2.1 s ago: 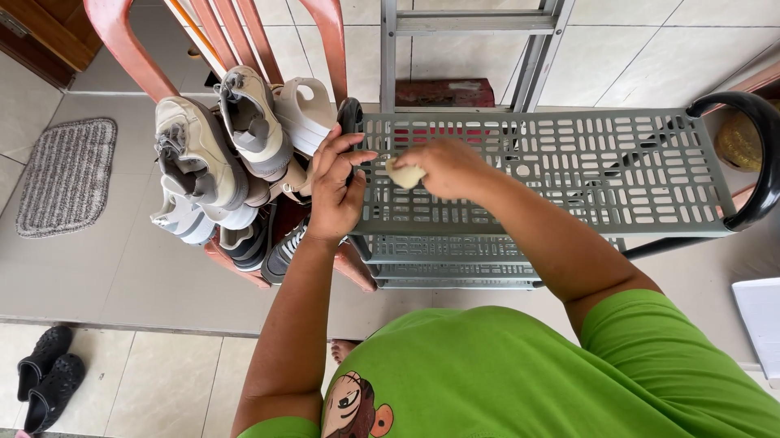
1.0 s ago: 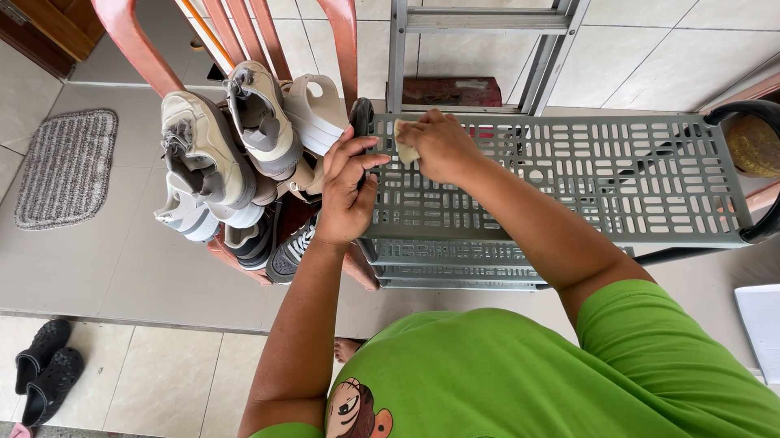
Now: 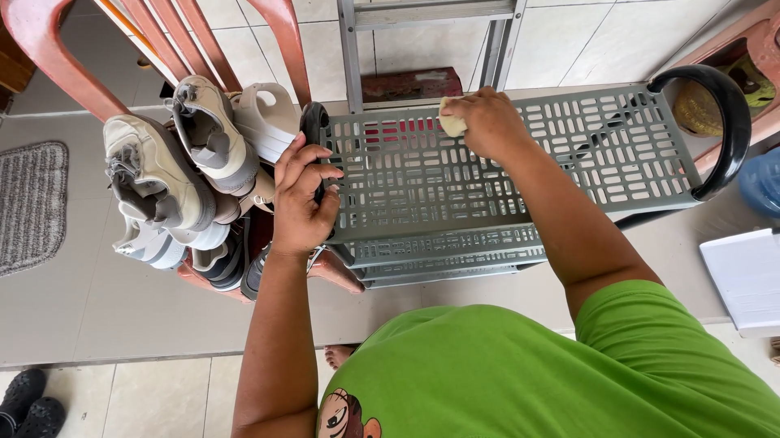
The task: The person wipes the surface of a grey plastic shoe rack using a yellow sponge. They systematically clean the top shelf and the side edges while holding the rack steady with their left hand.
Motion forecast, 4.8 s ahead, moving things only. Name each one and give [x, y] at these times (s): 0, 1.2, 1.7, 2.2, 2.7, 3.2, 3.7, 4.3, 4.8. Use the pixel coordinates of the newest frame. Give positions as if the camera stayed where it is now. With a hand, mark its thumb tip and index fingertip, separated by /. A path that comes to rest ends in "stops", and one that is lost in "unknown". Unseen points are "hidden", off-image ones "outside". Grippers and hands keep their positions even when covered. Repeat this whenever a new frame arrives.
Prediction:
yellow sponge: [453, 117] [519, 77] [500, 108] [602, 81] [478, 115] [380, 125] [357, 230] [373, 212] [509, 216]
left hand: [331, 190]/[339, 178] [329, 190]/[339, 181] [325, 191]/[338, 181] [326, 191]/[339, 180] [329, 186]/[336, 176] [327, 180]/[335, 157] [318, 182]/[333, 157] [324, 185]/[332, 161] [316, 186]/[329, 170]
right hand: [471, 129]/[445, 115] [540, 96]/[524, 71] [499, 134]/[502, 100] [608, 104]/[595, 73] [481, 142]/[478, 107] [399, 144]/[369, 122] [387, 224]/[350, 232] [396, 223]/[364, 222] [530, 220]/[506, 221]

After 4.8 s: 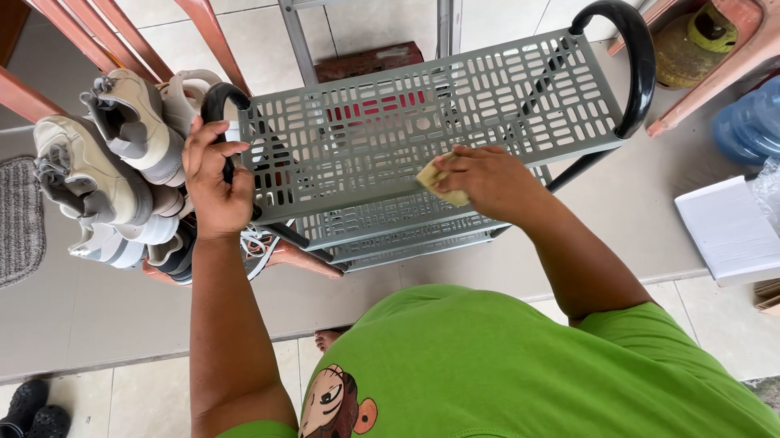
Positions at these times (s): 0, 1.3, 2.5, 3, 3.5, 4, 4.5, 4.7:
yellow sponge: [441, 181] [568, 144] [483, 132] [462, 129] [551, 76] [488, 73] [467, 86] [507, 40]
left hand: [237, 167]/[245, 150] [345, 216]/[334, 180] [351, 224]/[334, 180] [351, 224]/[335, 180] [343, 207]/[335, 173] [348, 195]/[343, 165] stops
right hand: [461, 183]/[439, 187] [566, 159]/[554, 140] [505, 147]/[486, 121] [472, 146]/[450, 129] [569, 106]/[548, 67] [513, 87]/[485, 59] [491, 93]/[473, 72] [528, 63]/[509, 26]

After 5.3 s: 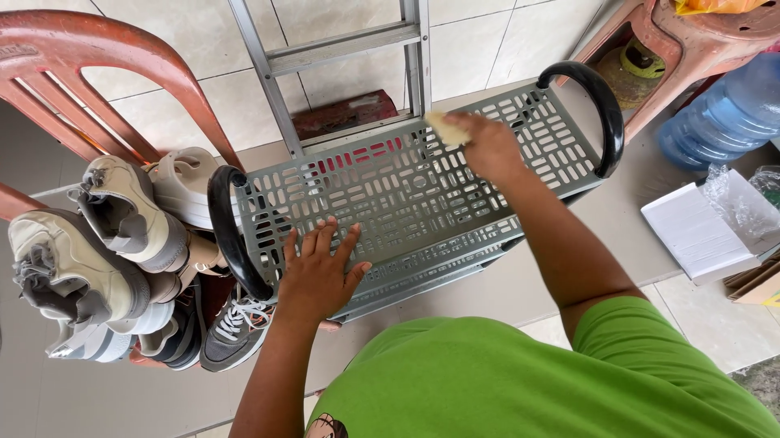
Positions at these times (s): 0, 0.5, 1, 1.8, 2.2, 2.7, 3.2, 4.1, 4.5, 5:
yellow sponge: [448, 128] [446, 110] [286, 171] [485, 93] [421, 153] [519, 136] [431, 232] [518, 190] [428, 239] [343, 284]
left hand: [365, 263]/[356, 225] [364, 260]/[357, 230] [362, 259]/[354, 227] [362, 267]/[354, 225] [363, 265]/[355, 229] [363, 264]/[356, 231] [365, 263]/[354, 227] [363, 260]/[348, 232] [343, 265]/[340, 235] [290, 319]/[295, 287]
right hand: [480, 146]/[449, 116] [458, 124]/[445, 106] [313, 175]/[280, 166] [510, 110]/[490, 82] [434, 170]/[420, 155] [532, 144]/[523, 126] [452, 236]/[430, 225] [529, 202]/[524, 179] [452, 243]/[436, 225] [356, 288]/[337, 289]

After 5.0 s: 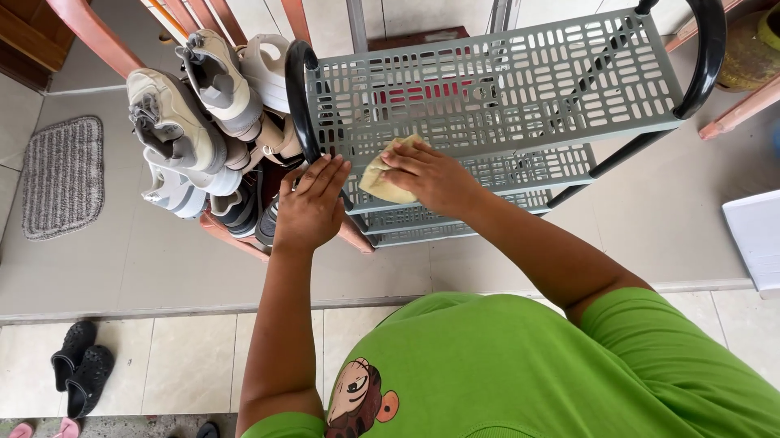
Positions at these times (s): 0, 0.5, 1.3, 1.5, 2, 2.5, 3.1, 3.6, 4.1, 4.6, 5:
yellow sponge: [389, 174] [445, 165] [477, 161] [429, 149] [624, 96] [509, 144] [573, 127] [623, 121] [536, 144] [536, 128] [486, 129]
left hand: [336, 196]/[347, 165] [333, 197]/[344, 169] [338, 203]/[340, 195] [343, 203]/[344, 188] [345, 204]/[345, 198] [348, 203]/[346, 202] [352, 205]/[349, 206] [359, 207]/[353, 208] stops
right hand: [399, 181]/[382, 176] [464, 168]/[449, 160] [500, 164]/[487, 156] [447, 152]/[424, 134] [636, 124]/[635, 85] [533, 161]/[518, 138] [587, 148]/[581, 125] [634, 153]/[635, 117] [556, 165]/[547, 137] [550, 148]/[546, 129] [504, 145]/[496, 124]

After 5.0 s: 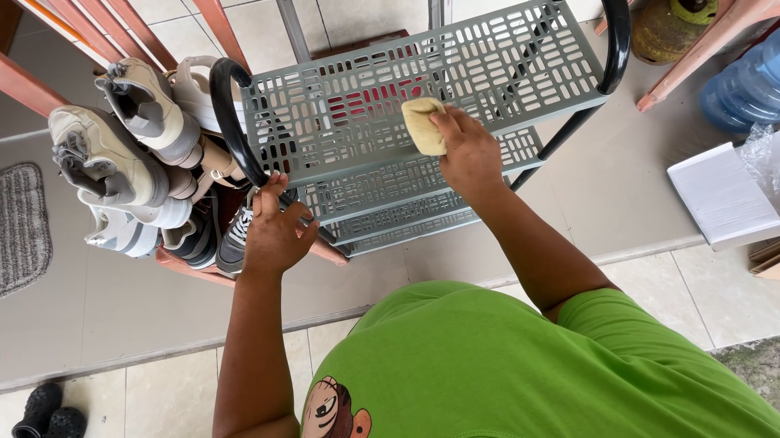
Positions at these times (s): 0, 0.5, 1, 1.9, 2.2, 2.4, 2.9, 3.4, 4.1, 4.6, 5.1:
yellow sponge: [425, 125] [350, 176] [410, 118] [344, 153] [284, 137] [283, 154] [271, 137] [273, 92] [266, 93] [301, 76] [288, 104]
left hand: [315, 222]/[309, 217] [316, 224]/[309, 217] [281, 209]/[277, 200] [261, 183]/[217, 141] [262, 180]/[217, 138] [262, 182]/[221, 141] stops
right hand: [446, 138]/[434, 119] [368, 183]/[349, 170] [431, 122]/[414, 108] [371, 152]/[340, 151] [310, 142]/[267, 129] [307, 163]/[272, 153] [295, 137]/[253, 133] [301, 100]/[263, 90] [280, 101]/[261, 97] [326, 89]/[297, 74] [312, 108]/[284, 108]

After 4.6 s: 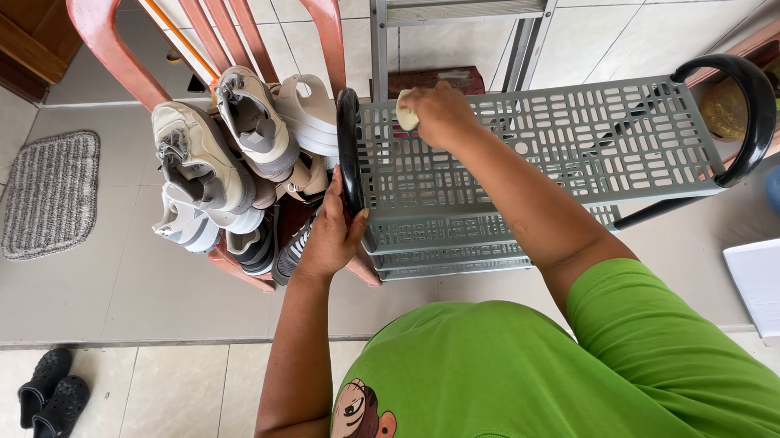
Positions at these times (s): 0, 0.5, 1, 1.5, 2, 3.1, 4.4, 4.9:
yellow sponge: [408, 111] [395, 137] [421, 135] [432, 148] [387, 217] [465, 202] [479, 153] [472, 160]
left hand: [365, 215]/[336, 171] [363, 213]/[336, 168] [363, 211]/[333, 162] [362, 211]/[332, 162] [358, 211]/[330, 164] [408, 234]/[416, 209] [408, 248]/[413, 201] [409, 247]/[423, 204]
right hand: [430, 127]/[403, 108] [417, 145]/[389, 140] [441, 144]/[416, 139] [451, 162]/[431, 148] [398, 221]/[380, 218] [472, 209]/[456, 203] [486, 166]/[475, 150] [490, 169]/[471, 151]

